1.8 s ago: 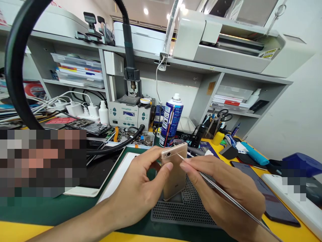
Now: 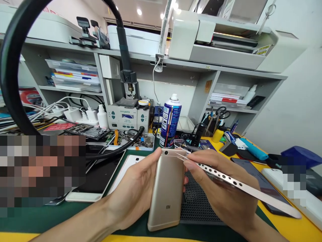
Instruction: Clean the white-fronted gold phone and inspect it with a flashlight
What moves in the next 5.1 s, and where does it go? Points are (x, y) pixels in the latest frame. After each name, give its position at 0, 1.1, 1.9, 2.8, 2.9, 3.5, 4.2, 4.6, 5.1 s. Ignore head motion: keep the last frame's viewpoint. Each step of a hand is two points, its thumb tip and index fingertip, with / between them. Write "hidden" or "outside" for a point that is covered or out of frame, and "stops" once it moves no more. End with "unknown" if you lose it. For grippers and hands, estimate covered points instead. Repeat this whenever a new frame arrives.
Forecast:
gold phone with white front: (167, 189) (163, 192) (151, 196) (158, 195) (161, 195) (176, 181) (173, 189) (151, 186) (150, 186)
perforated metal tweezers: (234, 183) (230, 188) (229, 194) (224, 185) (227, 183) (230, 165) (250, 165) (263, 173) (254, 150)
left hand: (162, 149)/(187, 159) (164, 150)/(185, 156) (167, 150)/(183, 174) (161, 149)/(180, 162) (161, 151)/(178, 155) (178, 171)/(173, 142) (163, 149)/(186, 165) (155, 141)/(184, 175) (157, 141)/(183, 171)
right hand: (190, 164)/(190, 164) (187, 167)/(184, 166) (192, 176)/(183, 178) (183, 165)/(179, 168) (184, 165)/(179, 168) (190, 157)/(186, 166) (209, 159)/(205, 170) (206, 158)/(205, 163) (214, 146)/(212, 157)

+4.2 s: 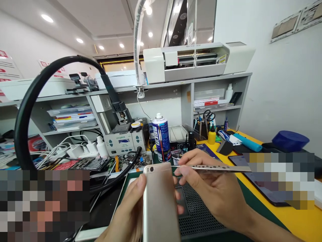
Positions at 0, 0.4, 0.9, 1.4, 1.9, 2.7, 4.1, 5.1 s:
gold phone with white front: (161, 205) (146, 207) (146, 207) (152, 208) (156, 207) (166, 204) (168, 205) (138, 218)
perforated metal tweezers: (214, 169) (222, 174) (217, 154) (213, 174) (208, 186) (209, 177) (214, 182) (210, 201)
left hand: (147, 171)/(174, 179) (145, 162)/(175, 189) (148, 162)/(174, 185) (149, 165)/(177, 185) (151, 165)/(176, 183) (156, 177)/(166, 166) (156, 185)/(165, 169) (155, 164)/(174, 191)
right hand: (184, 171)/(183, 181) (182, 171)/(182, 175) (189, 157)/(191, 167) (183, 166)/(180, 166) (182, 177)/(179, 181) (180, 173)/(176, 176) (182, 179)/(177, 181) (183, 190)/(170, 195)

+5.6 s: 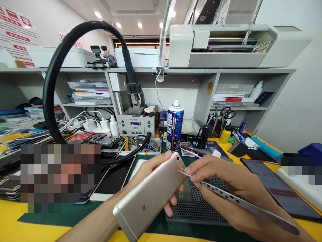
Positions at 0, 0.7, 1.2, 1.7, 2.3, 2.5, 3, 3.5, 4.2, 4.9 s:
gold phone with white front: (150, 195) (155, 195) (156, 195) (164, 193) (181, 188) (181, 188) (182, 189) (184, 191) (179, 190) (165, 172)
perforated metal tweezers: (234, 199) (247, 178) (243, 189) (244, 189) (241, 173) (245, 175) (247, 180) (255, 177) (262, 191) (188, 159)
left hand: (168, 150)/(187, 175) (160, 148)/(191, 174) (161, 150)/(192, 178) (166, 153)/(188, 168) (175, 172)/(182, 152) (174, 172)/(181, 151) (175, 173)/(181, 153) (177, 172)/(185, 155) (169, 159)/(180, 159) (162, 144)/(166, 146)
right hand: (201, 182)/(195, 183) (203, 172)/(200, 166) (202, 178)/(198, 178) (201, 175)/(197, 174) (201, 166)/(194, 158) (200, 166)/(193, 159) (202, 165)/(195, 169) (209, 156)/(203, 174) (211, 167)/(211, 172) (191, 163)/(187, 158)

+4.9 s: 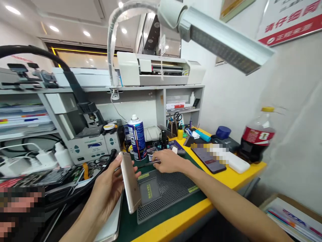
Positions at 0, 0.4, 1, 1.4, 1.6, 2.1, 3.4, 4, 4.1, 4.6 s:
gold phone with white front: (131, 182) (128, 171) (151, 161) (155, 166) (159, 176) (163, 185) (149, 190) (158, 184) (158, 183) (144, 192)
small white cleaning wipe: (175, 150) (175, 150) (175, 150) (175, 150) (174, 152) (174, 152) (143, 183) (172, 173) (171, 172) (141, 181)
left hand: (124, 158)/(129, 158) (117, 157)/(120, 156) (145, 163)/(145, 158) (149, 176)/(151, 167) (148, 184)/(154, 175) (148, 189)/(157, 183) (144, 190)/(138, 205) (147, 191)/(154, 187) (147, 192)/(153, 187) (142, 193)/(138, 206)
right hand: (155, 165)/(152, 162) (131, 190)/(126, 164) (164, 170)/(152, 164) (165, 151)/(163, 156) (169, 144)/(171, 148) (174, 153)/(174, 151) (149, 189)/(148, 193) (174, 176)/(179, 182) (174, 176)/(179, 182) (146, 192)/(142, 192)

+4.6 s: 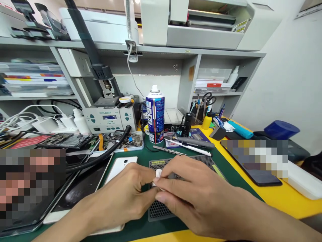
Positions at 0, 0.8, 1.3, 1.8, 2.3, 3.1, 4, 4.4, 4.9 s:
gold phone with white front: (160, 186) (166, 174) (167, 155) (169, 153) (163, 170) (159, 176) (157, 170) (159, 178) (157, 189)
small white cleaning wipe: (158, 175) (169, 166) (197, 147) (205, 146) (173, 165) (166, 176) (174, 171) (174, 179) (157, 184)
left hand: (158, 187)/(151, 202) (157, 176)/(165, 180) (147, 162)/(161, 154) (147, 162)/(160, 154) (154, 172)/(167, 164) (157, 179)/(165, 176) (170, 177)/(171, 183) (159, 182)/(175, 178) (155, 186)/(161, 190)
right hand: (165, 196)/(159, 191) (175, 176)/(169, 180) (204, 153)/(199, 157) (208, 151)/(204, 155) (178, 173)/(170, 174) (172, 181)/(163, 182) (179, 169)/(171, 166) (180, 178)/(171, 180) (164, 195)/(154, 199)

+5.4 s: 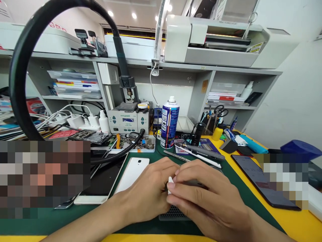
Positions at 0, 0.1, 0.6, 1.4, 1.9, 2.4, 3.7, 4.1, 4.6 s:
gold phone with white front: (169, 192) (169, 189) (173, 166) (178, 151) (175, 160) (175, 172) (173, 146) (171, 157) (176, 169)
small white cleaning wipe: (171, 183) (171, 181) (189, 161) (202, 157) (189, 166) (183, 171) (202, 151) (188, 162) (183, 173)
left hand: (172, 191)/(182, 192) (170, 188)/(181, 189) (169, 170)/(175, 171) (162, 147)/(165, 147) (173, 164)/(181, 158) (174, 177)/(191, 169) (156, 141)/(156, 136) (165, 162)/(176, 156) (169, 177)/(188, 167)
right hand: (175, 197)/(169, 195) (177, 194)/(170, 191) (193, 161)/(188, 158) (200, 149)/(197, 148) (190, 163)/(186, 162) (186, 177)/(182, 173) (207, 147)/(199, 146) (194, 162)/(185, 157) (191, 176)/(183, 169)

